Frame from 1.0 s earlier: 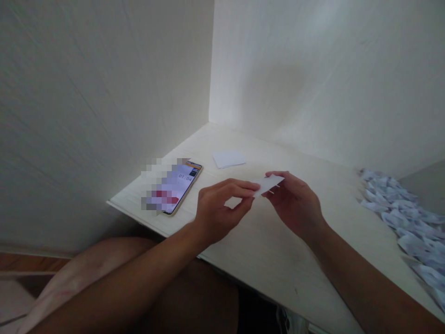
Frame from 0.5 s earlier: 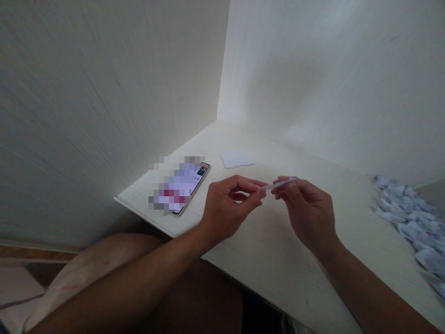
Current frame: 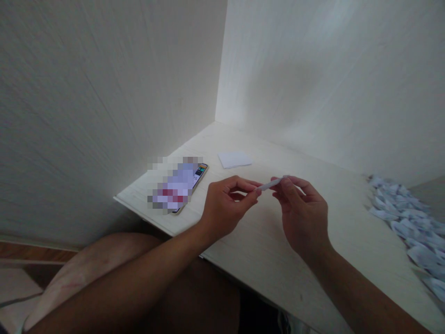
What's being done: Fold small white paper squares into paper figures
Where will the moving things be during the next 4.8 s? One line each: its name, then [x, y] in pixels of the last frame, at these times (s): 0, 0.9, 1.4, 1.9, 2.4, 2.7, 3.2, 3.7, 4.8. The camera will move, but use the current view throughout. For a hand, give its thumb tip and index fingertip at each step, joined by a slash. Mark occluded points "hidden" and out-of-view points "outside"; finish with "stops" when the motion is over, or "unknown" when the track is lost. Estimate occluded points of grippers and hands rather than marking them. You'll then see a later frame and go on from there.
small folded white paper: [270, 184] [264, 183] [263, 185] [263, 185] [266, 185] [267, 185] [260, 187] [260, 187] [258, 184]
left hand: [268, 194]/[259, 193] [263, 183]/[251, 183] [258, 182]/[247, 181] [254, 185]/[258, 189] [257, 185]/[258, 183] [255, 181]/[256, 178] [258, 189]/[258, 182] [256, 189]/[259, 180] [255, 186]/[256, 173]
right hand: [280, 177]/[283, 178] [274, 180]/[272, 186] [268, 183]/[269, 190] [270, 182]/[270, 189] [272, 183]/[284, 178] [276, 184]/[289, 181] [264, 190]/[265, 181] [263, 192]/[267, 183] [264, 188]/[267, 180]

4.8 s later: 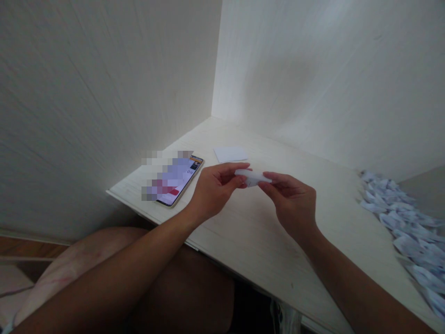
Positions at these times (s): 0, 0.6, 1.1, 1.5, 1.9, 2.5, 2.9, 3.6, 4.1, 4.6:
small folded white paper: [252, 177] [252, 178] [250, 181] [248, 181] [247, 183] [245, 185] [246, 189] [243, 191] [244, 191] [248, 192]
left hand: [249, 179]/[251, 166] [244, 177]/[248, 167] [241, 180]/[247, 173] [240, 180]/[244, 173] [239, 182]/[243, 176] [244, 186]/[244, 179] [245, 190]/[247, 184] [244, 190]/[243, 190] [248, 191]/[244, 190] [254, 187]/[250, 187]
right hand: [259, 181]/[261, 173] [257, 181]/[259, 173] [258, 180]/[256, 177] [255, 183]/[254, 178] [254, 184]/[252, 181] [252, 186]/[248, 185] [250, 188]/[244, 187] [246, 192]/[240, 192] [247, 190]/[241, 193] [249, 188]/[245, 193]

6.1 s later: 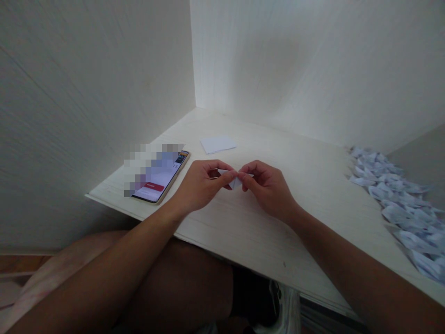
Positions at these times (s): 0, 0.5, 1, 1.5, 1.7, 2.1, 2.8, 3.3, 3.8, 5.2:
small folded white paper: [235, 179] [234, 177] [234, 175] [233, 175] [232, 173] [233, 170] [235, 169] [235, 170] [236, 171] [233, 177]
left hand: [239, 172]/[238, 178] [236, 170]/[232, 175] [235, 167]/[231, 173] [235, 167]/[231, 172] [233, 165]/[230, 170] [233, 162]/[229, 167] [236, 166]/[232, 168] [237, 164]/[233, 168] [237, 164]/[234, 169] [236, 170]/[235, 172]
right hand: [236, 172]/[240, 178] [238, 169]/[242, 178] [243, 165]/[244, 169] [237, 171]/[236, 179] [237, 171]/[238, 177] [240, 169]/[246, 171] [242, 164]/[244, 170] [242, 165]/[244, 169] [241, 165]/[243, 172] [239, 171]/[239, 182]

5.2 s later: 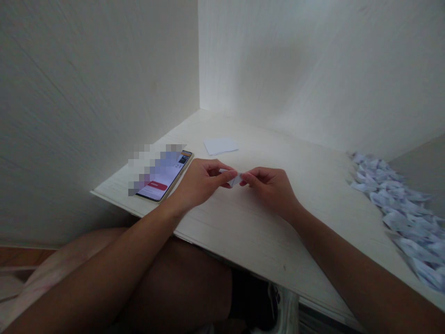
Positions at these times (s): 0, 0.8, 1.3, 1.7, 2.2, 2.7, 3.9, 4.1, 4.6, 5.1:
small folded white paper: [235, 179] [236, 177] [236, 175] [246, 169] [253, 178] [253, 182] [243, 173] [242, 173] [241, 167] [246, 179]
left hand: [239, 172]/[237, 174] [239, 169]/[234, 171] [239, 163]/[233, 171] [238, 166]/[237, 159] [243, 183]/[245, 177] [247, 184]/[246, 181] [236, 175]/[238, 171] [235, 175]/[237, 164] [230, 171]/[230, 163] [229, 181]/[231, 174]
right hand: [241, 173]/[241, 184] [243, 173]/[243, 183] [243, 170]/[245, 181] [253, 165]/[255, 172] [254, 171]/[258, 174] [250, 175]/[253, 178] [249, 163]/[253, 172] [249, 163]/[253, 172] [261, 160]/[255, 153] [262, 174]/[255, 168]

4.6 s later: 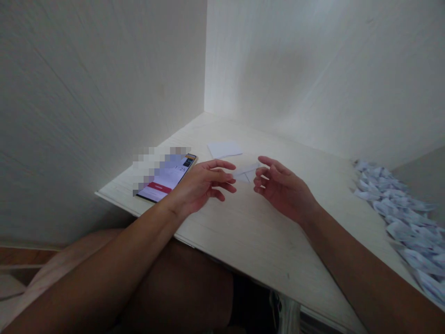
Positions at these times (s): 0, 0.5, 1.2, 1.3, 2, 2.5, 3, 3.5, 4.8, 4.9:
small folded white paper: [246, 173] [252, 185] [246, 182] [247, 183] [247, 186] [250, 197] [248, 197] [245, 195] [242, 196] [243, 198]
left hand: [235, 177]/[234, 168] [234, 187]/[237, 180] [240, 180]/[238, 174] [240, 180]/[240, 176] [241, 183]/[241, 179] [242, 197]/[247, 190] [240, 194]/[246, 192] [235, 190]/[244, 187] [230, 192]/[229, 192] [233, 195]/[230, 195]
right hand: [267, 166]/[260, 159] [268, 182]/[261, 175] [256, 179]/[255, 173] [256, 179]/[255, 172] [256, 184]/[256, 181] [256, 196]/[252, 191] [255, 198]/[251, 192] [252, 198]/[246, 193] stops

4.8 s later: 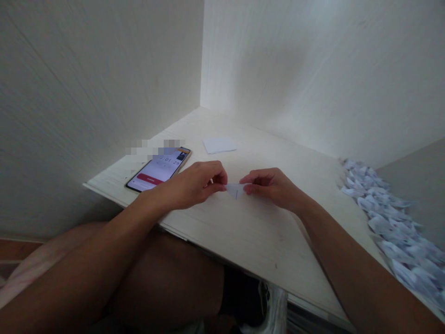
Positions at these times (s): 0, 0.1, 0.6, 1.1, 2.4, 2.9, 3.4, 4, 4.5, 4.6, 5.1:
small folded white paper: [235, 190] [236, 191] [246, 195] [247, 170] [259, 178] [270, 194] [263, 186] [260, 188] [260, 185] [257, 182] [251, 182]
left hand: [224, 186]/[223, 186] [226, 189]/[224, 189] [234, 191]/[232, 191] [239, 157]/[235, 170] [254, 162]/[259, 140] [263, 170]/[278, 148] [256, 168]/[270, 169] [256, 173]/[250, 186] [255, 170]/[251, 180] [253, 169]/[251, 178] [247, 172]/[251, 174]
right hand: [242, 190]/[241, 187] [243, 192]/[241, 188] [253, 199]/[252, 198] [260, 176]/[255, 171] [259, 182]/[254, 181] [259, 185]/[260, 205] [260, 186]/[255, 189] [262, 188]/[264, 185] [261, 181]/[263, 177] [259, 179]/[260, 174] [255, 183]/[257, 179]

